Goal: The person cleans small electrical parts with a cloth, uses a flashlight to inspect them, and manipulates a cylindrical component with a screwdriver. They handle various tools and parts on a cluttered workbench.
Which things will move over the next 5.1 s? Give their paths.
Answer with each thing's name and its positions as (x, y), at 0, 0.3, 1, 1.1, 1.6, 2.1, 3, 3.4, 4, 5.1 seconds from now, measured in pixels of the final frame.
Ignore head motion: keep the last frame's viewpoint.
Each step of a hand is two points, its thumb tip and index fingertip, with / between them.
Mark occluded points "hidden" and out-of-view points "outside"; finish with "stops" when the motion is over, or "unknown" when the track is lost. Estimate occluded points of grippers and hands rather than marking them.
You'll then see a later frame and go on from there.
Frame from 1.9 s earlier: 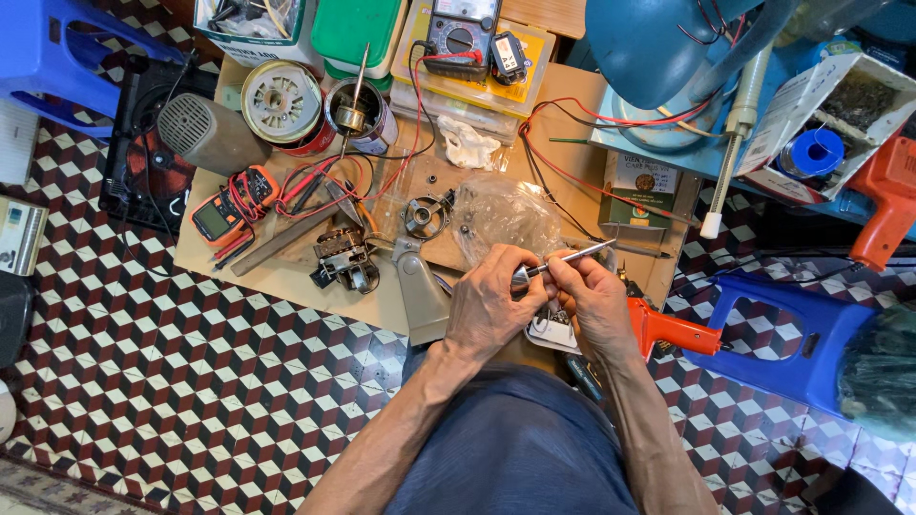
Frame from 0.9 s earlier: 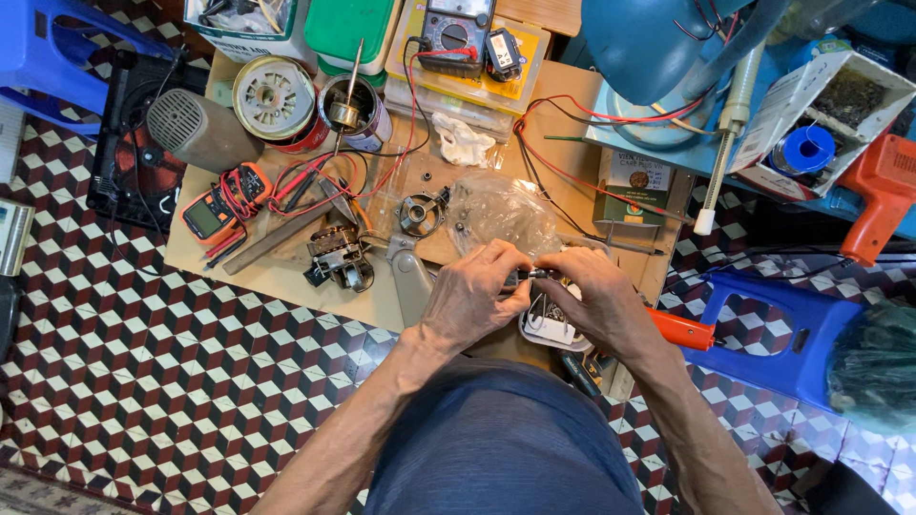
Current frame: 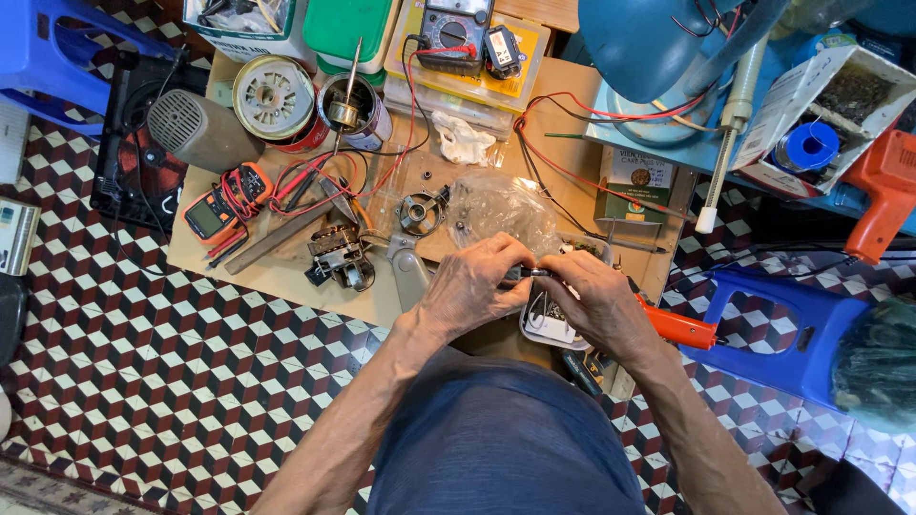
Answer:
right hand: (539, 288)/(541, 267) (539, 290)/(537, 267) (555, 266)/(549, 269) stops

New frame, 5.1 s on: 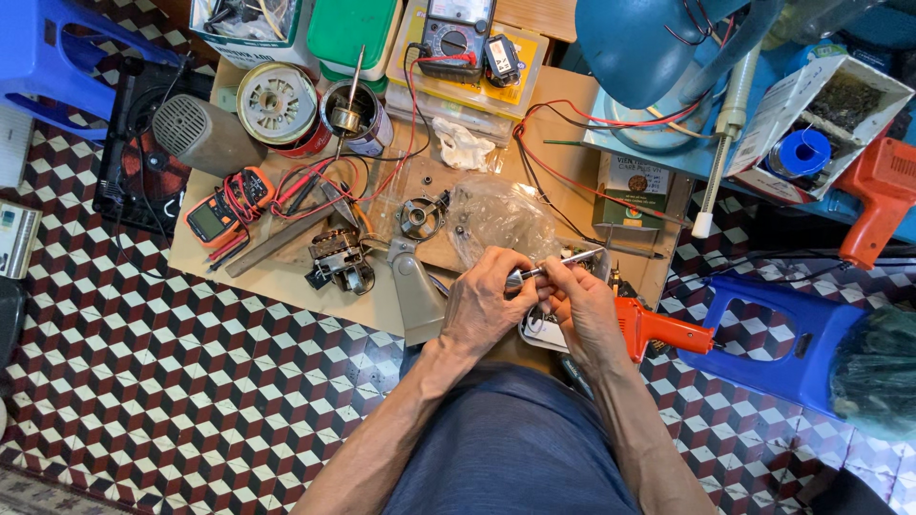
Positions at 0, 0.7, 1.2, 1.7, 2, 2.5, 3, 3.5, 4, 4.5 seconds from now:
metal motor rotor with shaft: (532, 273) (530, 276) (529, 278) (527, 280) (514, 283) (431, 280) (354, 232) (353, 209) (317, 236) (309, 259)
left hand: (533, 280)/(524, 264) (530, 284)/(521, 268) (530, 285)/(521, 269) (527, 287)/(520, 271) (513, 291)/(505, 276) (430, 286)/(420, 274) (343, 235)/(333, 217) (347, 212)/(337, 194) (317, 245)/(309, 233) (309, 269)/(302, 254)
right hand: (556, 262)/(545, 268) (545, 274)/(539, 272) (543, 277)/(537, 273) (544, 275)/(537, 276) (524, 281)/(520, 286) (449, 276)/(452, 281) (391, 223)/(394, 226) (408, 187)/(410, 197) (390, 69)/(398, 58) (363, 41)/(365, 24)

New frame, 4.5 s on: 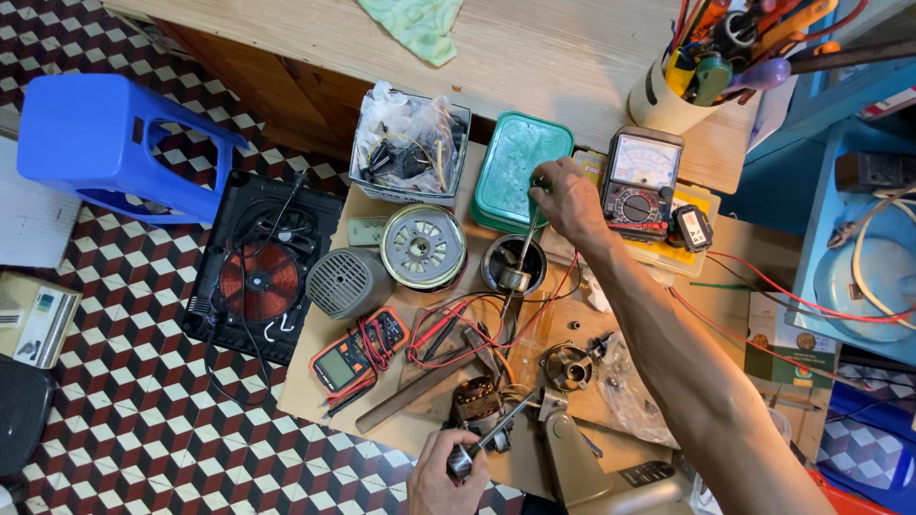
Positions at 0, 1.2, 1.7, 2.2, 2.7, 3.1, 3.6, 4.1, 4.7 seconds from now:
metal motor rotor with shaft: (478, 443) (532, 412) (542, 407) (552, 414) (560, 422) (562, 388) (576, 339) (578, 321) (604, 331)
clear plastic bag of small parts: (630, 389) (630, 389) (676, 395) (697, 404) (691, 408) (712, 404) (690, 391) (691, 392) (711, 397)
small metal sleeve bushing: (541, 182) (559, 188) stops
left hand: (481, 457)/(469, 436) (520, 427)/(512, 423) (533, 420)/(524, 417) (543, 421)/(534, 416) (547, 429)/(539, 423) (557, 389)/(546, 383) (572, 341)/(561, 331) (573, 325)/(567, 313) (651, 389)/(645, 368)
right hand: (531, 191)/(534, 173) (576, 324)/(578, 318) (641, 350)/(643, 345) (728, 435)/(718, 427) (747, 435)/(742, 429) (701, 409)/(690, 400) (668, 408)/(661, 401) (662, 400)/(655, 392) (654, 392)/(655, 380)

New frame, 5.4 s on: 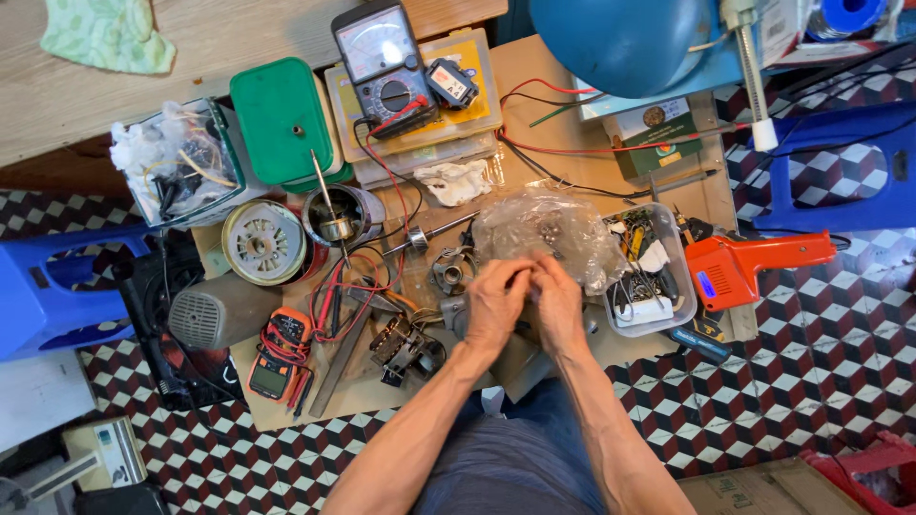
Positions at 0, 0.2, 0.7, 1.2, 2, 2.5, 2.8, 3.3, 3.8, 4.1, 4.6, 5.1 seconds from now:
left hand: (525, 271)/(527, 261) (545, 282)/(546, 270) (511, 223)/(512, 212) (494, 201)/(496, 193) (491, 212)/(492, 203) (485, 207)/(487, 200) (487, 209)/(489, 204) stops
right hand: (534, 272)/(531, 250) (554, 281)/(547, 253) (584, 289)/(576, 274) (497, 274)/(492, 256) (536, 242)/(542, 228) (532, 279)/(529, 279) (519, 277)/(523, 253) (506, 268)/(519, 251) (526, 275)/(527, 263) (516, 301)/(507, 279) (508, 267)/(517, 250) (527, 276)/(527, 268)

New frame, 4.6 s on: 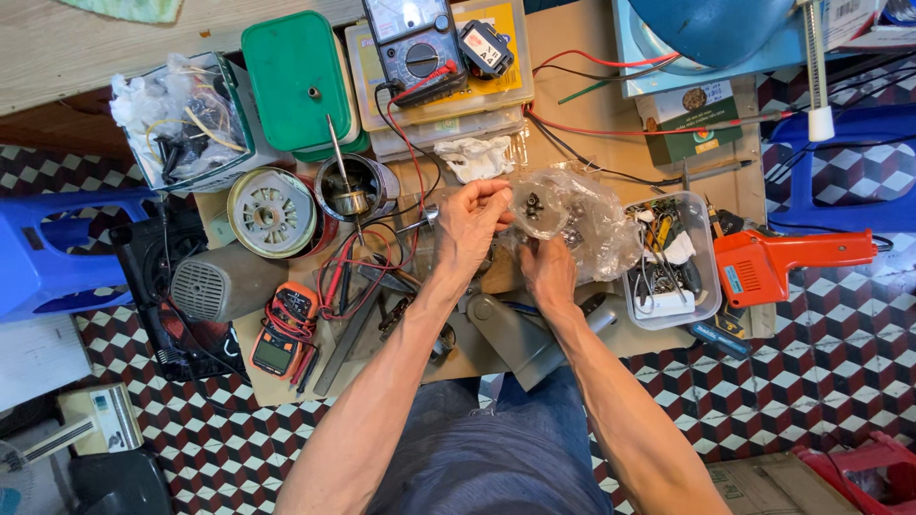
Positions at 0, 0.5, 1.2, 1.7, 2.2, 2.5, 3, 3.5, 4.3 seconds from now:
left hand: (505, 192)/(508, 187) (504, 191)/(506, 187) (506, 193)/(508, 189) (504, 203)/(506, 198) (505, 204)/(506, 198) (502, 206)/(503, 201) (504, 211)/(504, 205) (605, 271)/(583, 242) (586, 243)/(579, 242)
right hand: (524, 249)/(534, 233) (541, 260)/(541, 251) (551, 261)/(551, 250) (538, 256)/(547, 245) (571, 268)/(569, 255) (599, 259)/(606, 233) (577, 259)/(579, 249) (617, 257)/(621, 249) (607, 279)/(601, 259)

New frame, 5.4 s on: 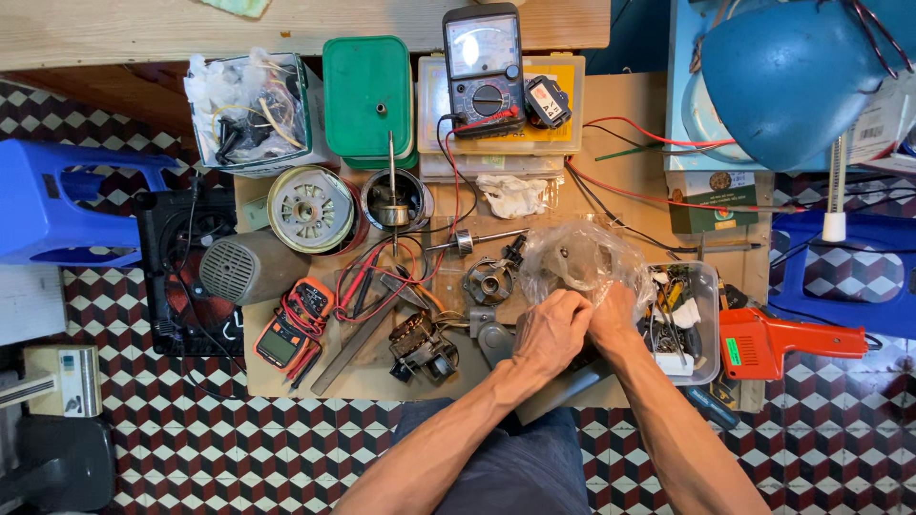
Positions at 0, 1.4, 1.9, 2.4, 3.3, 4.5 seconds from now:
metal motor rotor with shaft: (475, 239) (541, 289) (626, 334) (632, 331) (630, 317) (636, 313)
clear plastic bag of small parts: (580, 266) (637, 306) stops
small round metal bushing: hidden (668, 305) (715, 244) (704, 249) hidden hidden
left hand: (589, 309)/(585, 307) (553, 329)/(525, 292) (651, 374)/(608, 327) (646, 372)/(613, 326) (642, 354)/(632, 312) (663, 355)/(621, 311)
right hand: (570, 289)/(575, 274) (684, 316)/(676, 305) (733, 257)/(720, 234) (729, 250)/(712, 236) (686, 278)/(666, 279) (676, 299)/(652, 291)

